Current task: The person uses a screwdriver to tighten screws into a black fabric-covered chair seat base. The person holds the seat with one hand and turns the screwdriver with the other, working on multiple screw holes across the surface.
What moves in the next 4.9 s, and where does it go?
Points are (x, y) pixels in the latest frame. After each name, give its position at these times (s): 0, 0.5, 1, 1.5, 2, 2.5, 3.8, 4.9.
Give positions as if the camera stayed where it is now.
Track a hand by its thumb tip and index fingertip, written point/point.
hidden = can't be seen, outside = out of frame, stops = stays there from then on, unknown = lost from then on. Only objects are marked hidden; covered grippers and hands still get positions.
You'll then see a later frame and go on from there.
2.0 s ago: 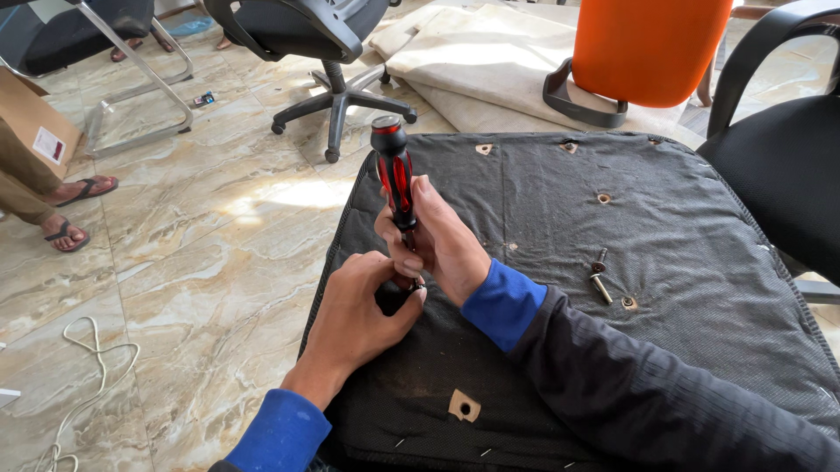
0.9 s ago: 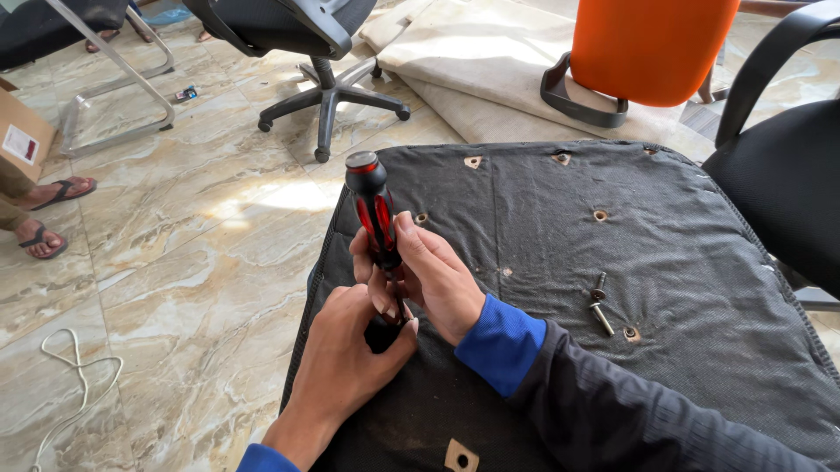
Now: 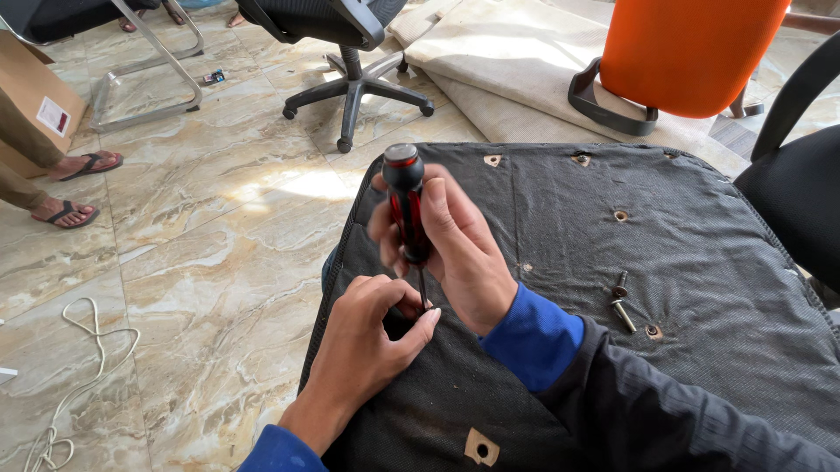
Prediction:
red and black screwdriver: (412, 233) (406, 239) (412, 236) (437, 225) (431, 223) (443, 225) (437, 233) (445, 234)
left hand: (432, 316)/(415, 312) (423, 321)/(414, 302) (419, 320)/(414, 302) (430, 313)/(427, 294) (426, 315)/(422, 296) (423, 318)/(420, 296) (422, 320)/(416, 301) (424, 330)/(412, 305)
right hand: (433, 180)/(385, 181) (437, 181)/(374, 208) (444, 189)/(395, 192) (461, 183)/(430, 179) (463, 175)/(409, 172) (494, 166)/(425, 188) (485, 188)/(426, 209) (493, 187)/(430, 218)

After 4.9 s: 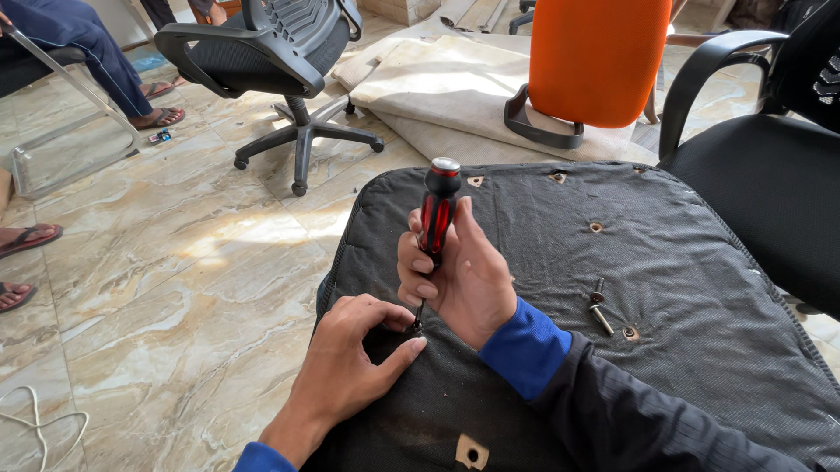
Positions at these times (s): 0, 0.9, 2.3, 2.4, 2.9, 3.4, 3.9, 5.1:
red and black screwdriver: (432, 246) (425, 251) (425, 246) (421, 246) (416, 252) (406, 243) (397, 256) (400, 261)
left hand: (420, 345)/(405, 322) (418, 345)/(404, 326) (413, 339)/(405, 315) (421, 338)/(406, 321) (425, 327)/(405, 321) stops
right hand: (471, 198)/(416, 233) (464, 211)/(416, 236) (456, 210)/(403, 237) (448, 218)/(402, 234) (414, 237)/(381, 234) (424, 193)/(370, 205) (423, 207)/(371, 229) (429, 212)/(376, 253)

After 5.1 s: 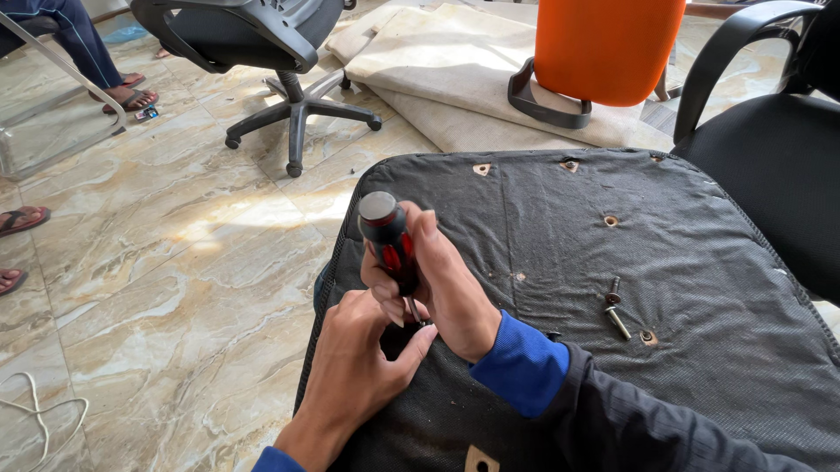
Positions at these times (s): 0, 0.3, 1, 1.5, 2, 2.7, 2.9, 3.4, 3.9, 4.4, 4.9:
red and black screwdriver: (399, 266) (395, 273) (401, 250) (406, 246) (414, 248) (407, 249) (403, 246) (391, 254) (399, 248) (397, 246) (385, 262)
right hand: (431, 213)/(374, 255) (423, 214)/(368, 253) (436, 217)/(380, 244) (436, 207)/(369, 236) (448, 197)/(387, 242) (439, 213)/(380, 242) (436, 220)/(388, 239) (415, 234)/(380, 242) (422, 228)/(382, 246) (424, 219)/(371, 253) (414, 225)/(356, 265)

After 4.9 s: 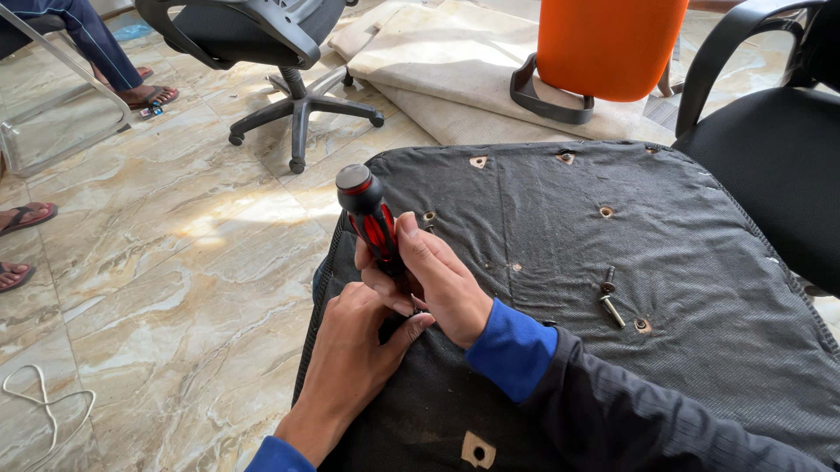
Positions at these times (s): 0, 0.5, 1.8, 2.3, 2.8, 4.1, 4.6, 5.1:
red and black screwdriver: (387, 249) (389, 245) (392, 230) (390, 230) (394, 229) (405, 225) stops
right hand: (414, 212)/(360, 253) (417, 213)/(369, 237) (419, 213)/(382, 233) (413, 214)/(381, 230) (423, 204)/(378, 237) (436, 191)/(379, 230) (432, 203)/(389, 229) (437, 193)/(388, 233)

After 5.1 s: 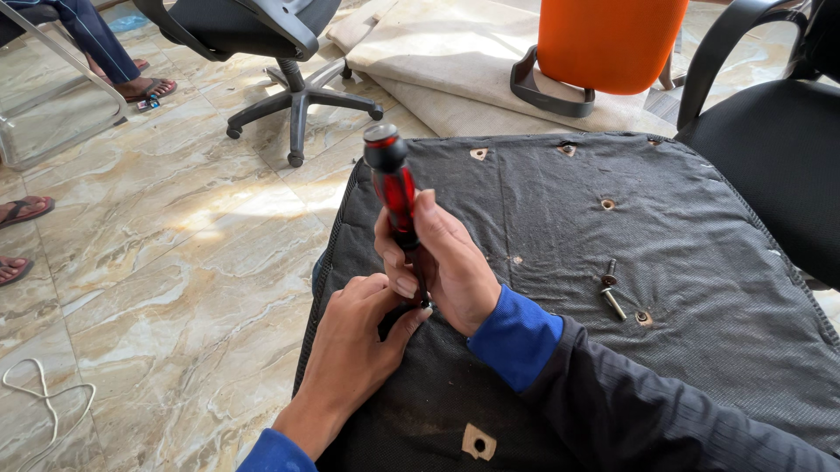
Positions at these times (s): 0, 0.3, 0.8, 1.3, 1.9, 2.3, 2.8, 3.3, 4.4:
right hand: (436, 191)/(386, 230) (437, 193)/(390, 222) (444, 185)/(388, 222) (439, 189)/(382, 224) (438, 183)/(378, 222) (442, 177)/(378, 221) (442, 183)/(382, 211) (435, 189)/(384, 205) (447, 182)/(390, 211)

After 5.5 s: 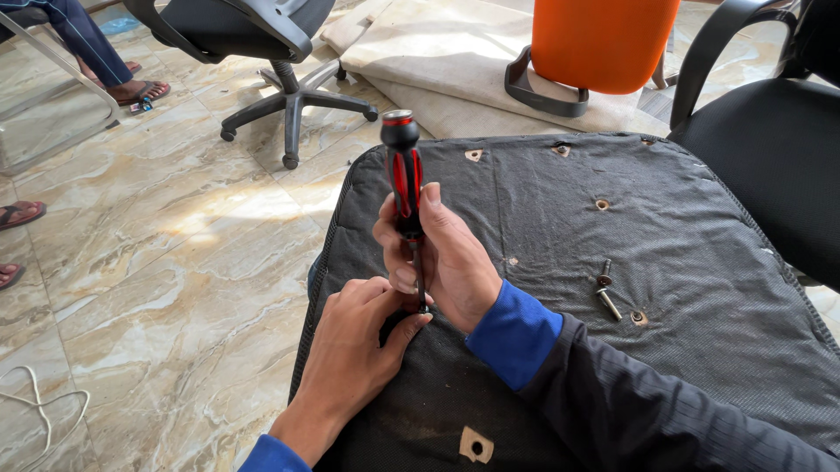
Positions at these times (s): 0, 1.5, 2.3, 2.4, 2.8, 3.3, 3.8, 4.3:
red and black screwdriver: (408, 214) (438, 201) (482, 179) (498, 175) (559, 179) (657, 181) (677, 256) (730, 294)
short black bolt: (423, 309) (421, 308) (415, 326) (412, 330) (336, 398) stops
left hand: (426, 319)/(418, 304) (428, 318)/(414, 298) (420, 315)/(418, 304) (419, 317)/(418, 304) (432, 331)/(426, 283) (479, 325)/(464, 268) (571, 393)/(563, 351) (461, 368)/(461, 329)
right hand: (438, 186)/(385, 210) (475, 164)/(416, 196) (511, 141)/(465, 167) (527, 139)/(481, 162) (583, 147)/(545, 167) (708, 148)/(648, 163) (764, 216)/(674, 204) (835, 268)/(737, 230)

